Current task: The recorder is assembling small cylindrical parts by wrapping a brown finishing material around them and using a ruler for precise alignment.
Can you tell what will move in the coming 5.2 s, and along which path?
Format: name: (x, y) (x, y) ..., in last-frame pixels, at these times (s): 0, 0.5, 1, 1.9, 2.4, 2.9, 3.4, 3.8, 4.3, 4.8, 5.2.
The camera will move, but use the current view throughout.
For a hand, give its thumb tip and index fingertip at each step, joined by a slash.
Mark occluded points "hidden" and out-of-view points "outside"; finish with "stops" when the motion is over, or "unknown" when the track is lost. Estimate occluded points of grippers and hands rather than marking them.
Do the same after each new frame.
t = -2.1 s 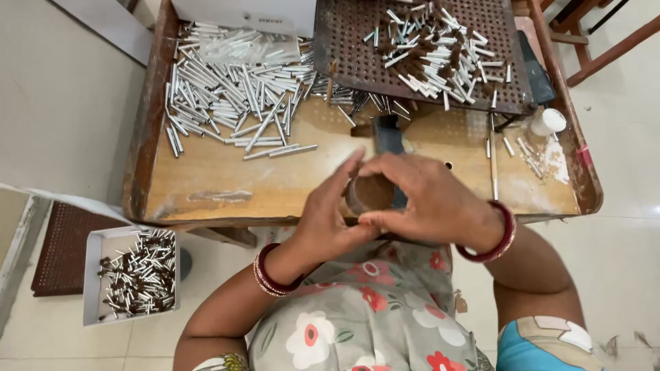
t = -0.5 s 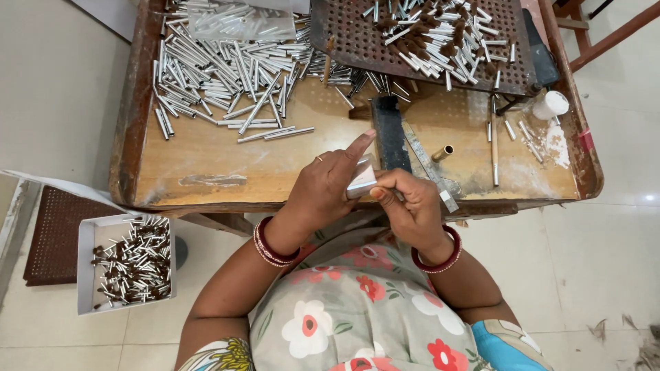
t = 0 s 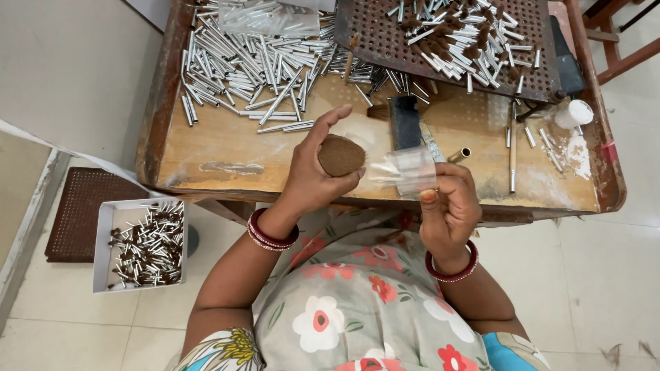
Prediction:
large bundle of brown bristles: (341, 157) (343, 159) (358, 158) (382, 155) (385, 163) (381, 151) (378, 156) (380, 150) (378, 146) (379, 133) (381, 154)
clear plastic wrapper: (402, 171) (390, 168) (489, 259) hidden hidden hidden hidden hidden hidden hidden hidden
left hand: (363, 172)/(350, 107) (363, 179)/(356, 114) (375, 158)/(399, 97) (379, 183)/(375, 94) (376, 176)/(377, 147) (393, 179)/(370, 114) (362, 118)/(364, 99) (357, 127)/(358, 103) (349, 145)/(361, 114) (354, 137)/(365, 105) (324, 139)/(326, 100)
right hand: (426, 194)/(424, 184) (403, 181)/(402, 189) (580, 251)/(626, 222) (394, 173)/(384, 138) (390, 175)/(382, 146) (387, 124)/(382, 98) (393, 137)/(383, 97) (398, 198)/(413, 154) (379, 192)/(389, 158) (366, 187)/(376, 144) (515, 166)/(522, 154)

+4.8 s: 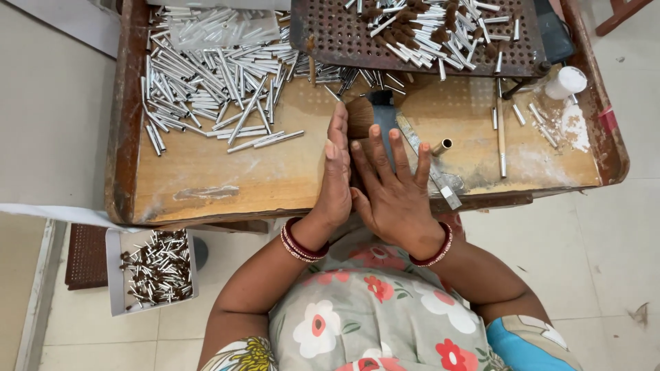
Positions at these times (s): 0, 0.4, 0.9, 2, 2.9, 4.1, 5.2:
large bundle of brown bristles: (360, 129) (365, 149) stops
small tuft of brown bristles: hidden hidden hidden hidden (367, 189) (421, 208) (456, 152)
left hand: (324, 145)/(338, 103) (292, 152)/(296, 105) (289, 143)/(305, 118) (280, 155)/(300, 125) (344, 190)/(335, 155) (408, 203)/(403, 206) (444, 166)/(460, 110)
right hand: (352, 189)/(356, 143) (514, 144)/(521, 129) (569, 126)/(577, 117) (379, 164)/(385, 161) (370, 188)/(371, 184) (408, 211)/(415, 194) (450, 171)/(456, 146)

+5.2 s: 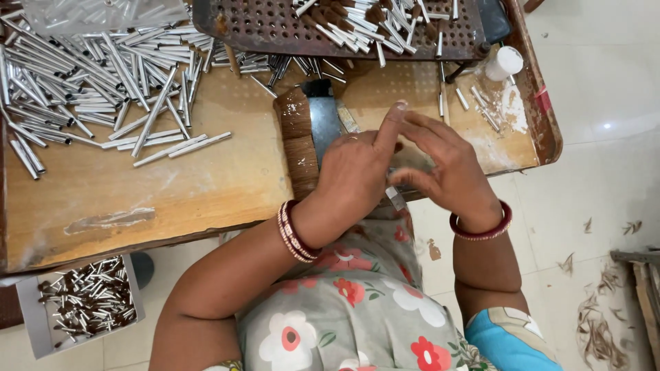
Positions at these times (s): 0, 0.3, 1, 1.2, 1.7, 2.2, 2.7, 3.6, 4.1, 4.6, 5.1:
short brass cylinder: (386, 148) (386, 148) (398, 153) (399, 146) (406, 149) (397, 145) (394, 148) (386, 146) stops
small tuft of brown bristles: (396, 147) (394, 150) (401, 151) (401, 143) (408, 146) (400, 142) (400, 143) (379, 195) (412, 185) (403, 188) (387, 199)
left hand: (385, 161)/(396, 102) (351, 164)/(337, 107) (291, 165)/(277, 164) (289, 166)/(283, 170) (278, 166)/(280, 187) (282, 169)/(277, 168) (287, 174)/(278, 169) (372, 196)/(371, 204) (168, 105)/(173, 95) (193, 118)/(176, 101) (345, 213)/(347, 196)
right hand: (391, 169)/(395, 142) (388, 192)/(422, 123) (385, 156)/(401, 143) (385, 154)/(404, 144) (386, 154)/(403, 143) (382, 153)/(401, 146) (397, 140)/(402, 142) (373, 204)/(381, 191) (424, 182)/(425, 179) (409, 188)/(417, 177) (399, 195)/(397, 187)

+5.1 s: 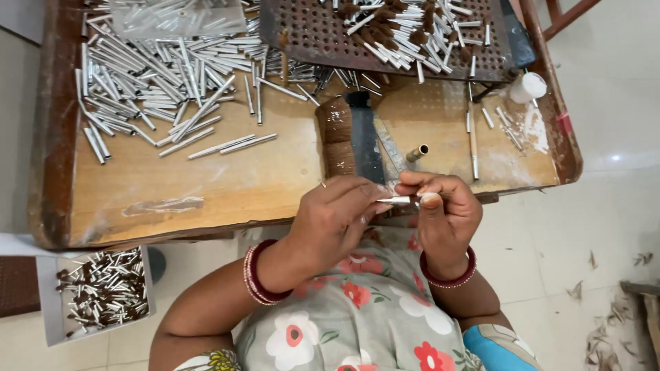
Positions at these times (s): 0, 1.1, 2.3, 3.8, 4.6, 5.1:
thin wooden stick with metal tip: (473, 142) (473, 142) (473, 142) (389, 196) (477, 122) (477, 122)
small tuft of brown bristles: (417, 200) (414, 212) (452, 204) hidden (384, 198) (389, 204)
silver metal ferrule tube: (394, 200) (393, 209) (425, 202) (335, 166) (376, 196) (390, 218)
left hand: (377, 208)/(383, 191) (376, 211)/(383, 198) (327, 179)/(336, 165) (333, 169)/(333, 165) (384, 205)/(378, 197) (374, 208)/(377, 205)
right hand: (430, 197)/(426, 191) (403, 216)/(412, 205) (437, 202)/(438, 197) (413, 207)/(420, 202) (402, 213)/(411, 186) (393, 229)/(399, 211)

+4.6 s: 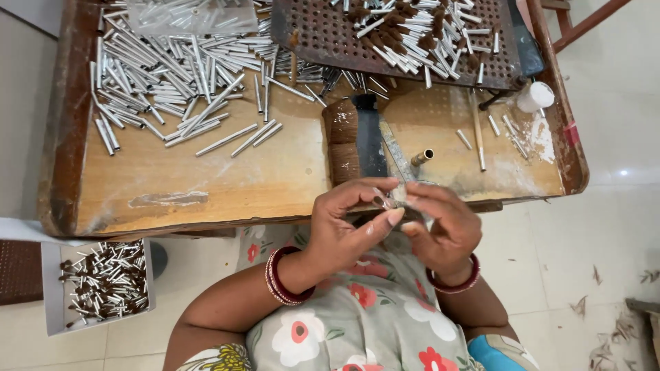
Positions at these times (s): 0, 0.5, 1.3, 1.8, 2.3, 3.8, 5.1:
small tuft of brown bristles: (390, 204) (395, 210) (402, 219) (430, 220) (427, 227) hidden hidden
silver metal ferrule tube: (382, 201) (395, 224) (411, 227) (437, 232) (432, 237) hidden hidden
small tuft of brown bristles: hidden hidden hidden hidden hidden (349, 200) (400, 211)
left hand: (390, 211)/(384, 203) (380, 213)/(383, 210) (403, 234)/(399, 223) (402, 255)/(397, 239) (423, 235)/(422, 228) (328, 184)/(298, 148) (394, 203)/(388, 209)
right hand: (407, 219)/(416, 193) (398, 234)/(404, 218) (407, 238)/(423, 231) (445, 240)/(444, 231) (431, 240)/(449, 240) (352, 197)/(356, 192) (417, 205)/(421, 197)

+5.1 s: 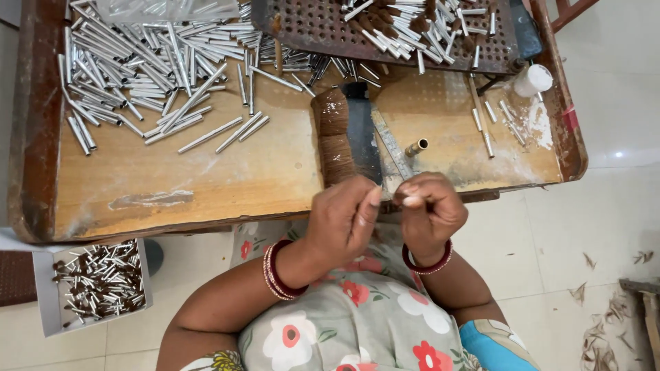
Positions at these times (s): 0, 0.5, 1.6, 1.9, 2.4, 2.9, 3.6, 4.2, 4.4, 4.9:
short brass cylinder: (417, 147) hidden (431, 157) (422, 150) (427, 148) (423, 151) (416, 147) stops
small tuft of brown bristles: (390, 204) (434, 149) (432, 155) (424, 147) (429, 145) (428, 148) (421, 186) (396, 200) (416, 199) (414, 190)
left hand: (383, 198)/(378, 203) (416, 157)/(434, 109) (305, 147)/(296, 163) (298, 143)/(296, 145) (296, 148)/(295, 148) (303, 151)/(297, 151) (405, 182)/(404, 181) (389, 193)/(386, 201) (349, 163)/(345, 156) (294, 125)/(291, 119)
right hand: (407, 198)/(411, 189) (437, 144)/(435, 146) (411, 159)/(426, 147) (417, 155)/(427, 142) (413, 152)/(429, 148) (426, 143)/(435, 138) (443, 186)/(440, 182) (395, 195)/(403, 192) (424, 193)/(426, 188) (425, 186)/(426, 180)

